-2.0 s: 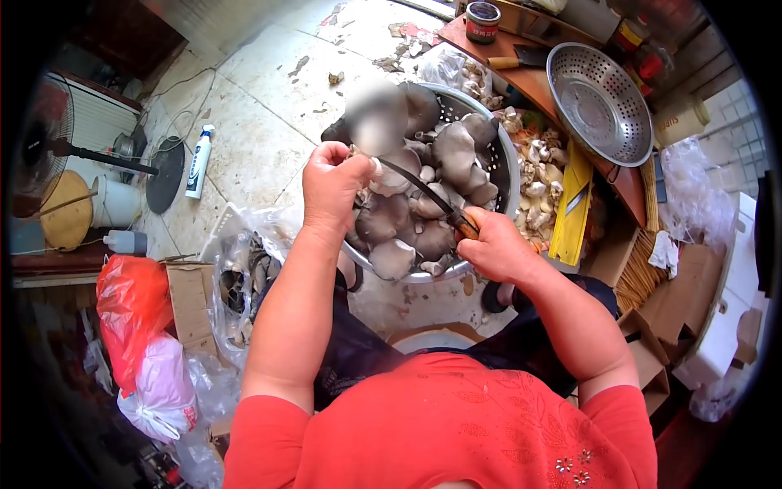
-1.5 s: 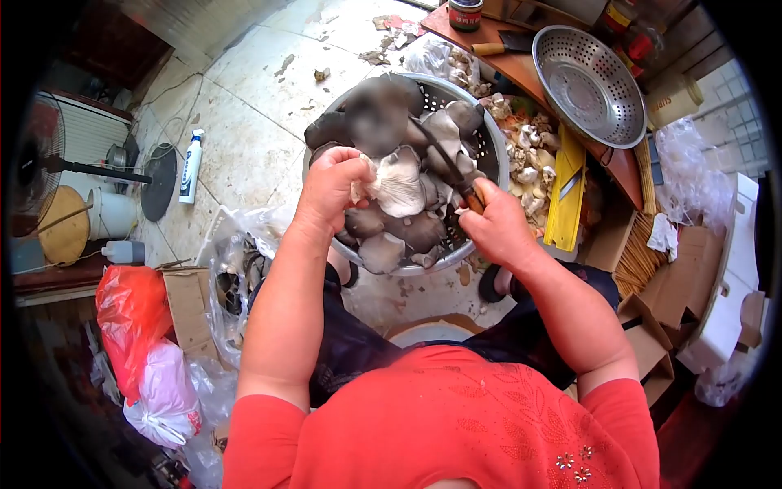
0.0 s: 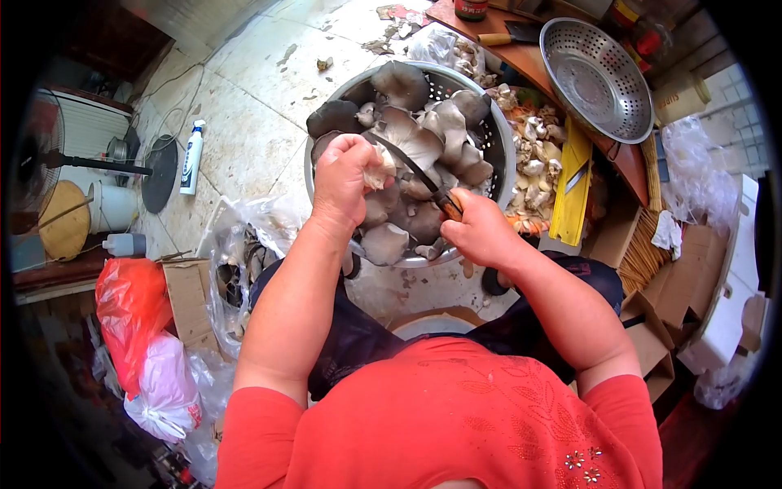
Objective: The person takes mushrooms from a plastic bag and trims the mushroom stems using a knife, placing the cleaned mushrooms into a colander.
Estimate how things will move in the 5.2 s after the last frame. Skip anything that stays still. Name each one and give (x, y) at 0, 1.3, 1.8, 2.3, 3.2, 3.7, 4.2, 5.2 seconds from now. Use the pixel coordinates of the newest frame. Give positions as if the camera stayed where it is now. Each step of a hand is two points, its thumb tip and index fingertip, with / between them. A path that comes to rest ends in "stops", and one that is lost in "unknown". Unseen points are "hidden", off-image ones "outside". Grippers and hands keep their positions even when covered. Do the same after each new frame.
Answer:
curved knife with wooden handle: (423, 178) (487, 144) (518, 208) (431, 186) (318, 221) (311, 219) (310, 212) (326, 215)
small oyster mushroom clump: (381, 166) (411, 200) hidden hidden hidden hidden hidden hidden
clear plastic bag of mushrooms: (242, 271) (242, 271) (242, 271) (242, 271) (242, 271) (242, 271) (197, 295) (231, 272)
left hand: (374, 150)/(369, 147) (400, 184)/(406, 172) (518, 152)/(502, 129) (238, 262)/(236, 255) (263, 270)/(247, 265) (238, 275)/(231, 270) (167, 245)/(163, 243) (230, 252)/(233, 263)
right hand: (447, 223)/(452, 214) (484, 219)/(487, 209) (522, 266)/(535, 243) (425, 253)/(431, 245) (329, 292)/(327, 282) (326, 295)/(323, 285) (324, 288)/(321, 277) (332, 285)/(331, 278)

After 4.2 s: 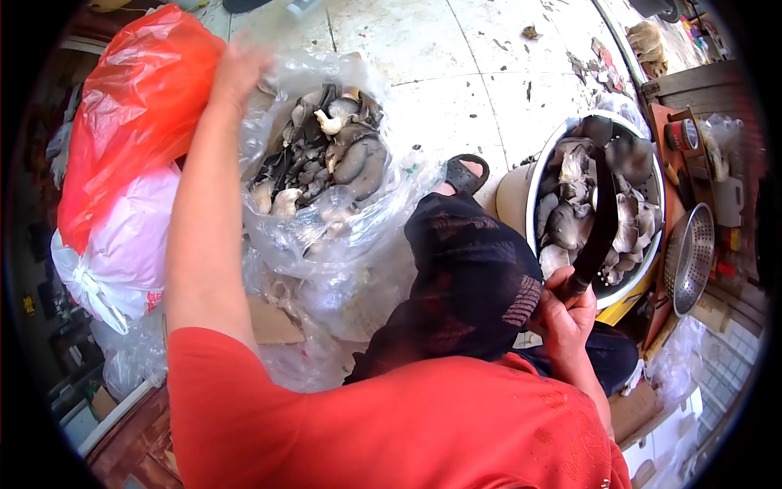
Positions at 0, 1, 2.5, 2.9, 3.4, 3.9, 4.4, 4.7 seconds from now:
curved knife with wooden handle: (601, 230) (595, 237) (645, 290) (641, 278) (636, 268) (635, 273) (637, 274) (655, 276)
large gray oyster mushroom: (331, 120) (335, 113) (667, 251) (661, 239) (658, 242) (659, 244) (655, 226) (659, 207)
clear plastic bag of mushrooms: (320, 161) (357, 151) stops
left hand: (278, 47)/(261, 41) (331, 116)/(319, 129) (657, 237)/(653, 220) (650, 224)/(645, 208) (645, 233)/(642, 216) (648, 227)/(645, 210) (645, 208)/(639, 189) (644, 194)/(636, 182)
right hand: (542, 295)/(551, 285) (544, 295)/(554, 290) (635, 332)/(640, 326) (636, 318)/(640, 311) (632, 302)/(638, 295) (631, 307)/(634, 297) (631, 308)/(634, 298) (642, 317)/(647, 309)

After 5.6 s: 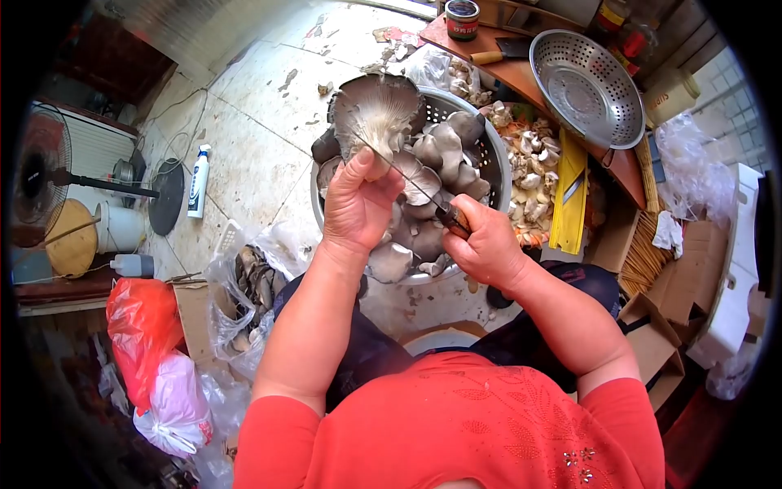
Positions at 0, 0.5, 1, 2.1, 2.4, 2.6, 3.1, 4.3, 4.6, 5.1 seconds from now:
curved knife with wooden handle: (422, 192) (425, 178) (423, 169) (528, 130) (493, 208) (481, 213) (390, 205) (285, 241) (282, 232) (266, 235)
large gray oyster mushroom: (376, 122) (367, 122) (383, 137) (452, 203) (552, 155) hidden hidden hidden hidden hidden
left hand: (353, 151)/(373, 147) (348, 143)/(366, 145) (357, 154)/(382, 154) (438, 183)/(450, 198) (532, 156)/(521, 153) (499, 183)/(488, 170) (250, 306)/(249, 301) (237, 282)/(233, 281) (224, 278)/(231, 281) (232, 282)/(235, 285)
right hand: (451, 232)/(452, 216) (446, 221)/(449, 208) (444, 217)/(447, 202) (510, 199)/(513, 191) (518, 256)/(527, 240) (511, 263)/(518, 249) (397, 290)/(397, 281) (291, 334)/(290, 319) (293, 339)/(277, 307) (265, 329)/(262, 314)

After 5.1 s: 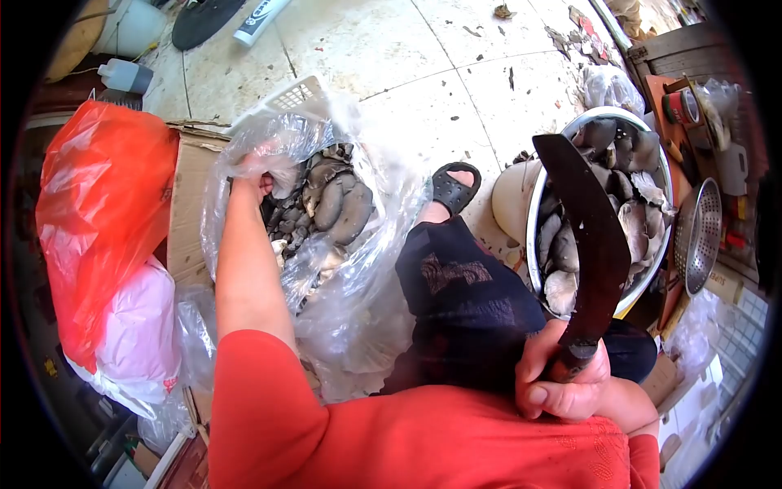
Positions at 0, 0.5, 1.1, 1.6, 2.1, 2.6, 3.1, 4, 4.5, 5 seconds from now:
curved knife with wooden handle: (599, 254) (598, 276) (578, 350) (637, 391) (683, 298) (674, 257) (669, 262) (648, 274) (665, 277) (682, 277)
fan-shaped oyster mushroom cluster: (280, 178) (291, 169) (320, 284) (687, 298) (702, 235) (689, 231) (688, 212) (683, 180) (688, 154) (698, 238)
left hand: (266, 156)/(267, 162) (275, 141)/(272, 138) (298, 295)/(278, 271) (664, 332)/(656, 307) (694, 242)/(688, 226) (683, 237)/(678, 227) (681, 216)/(679, 208) (683, 202)/(665, 179) (685, 187)/(668, 145) (690, 250)/(691, 213)
right hand: (523, 400)/(532, 378) (526, 403)/(531, 384) (532, 420)/(540, 408) (602, 431)/(610, 419) (654, 341)/(650, 335) (655, 298)/(651, 285) (650, 302)/(645, 290) (636, 310)/(636, 303) (645, 319)/(645, 307) (659, 320)/(661, 311)

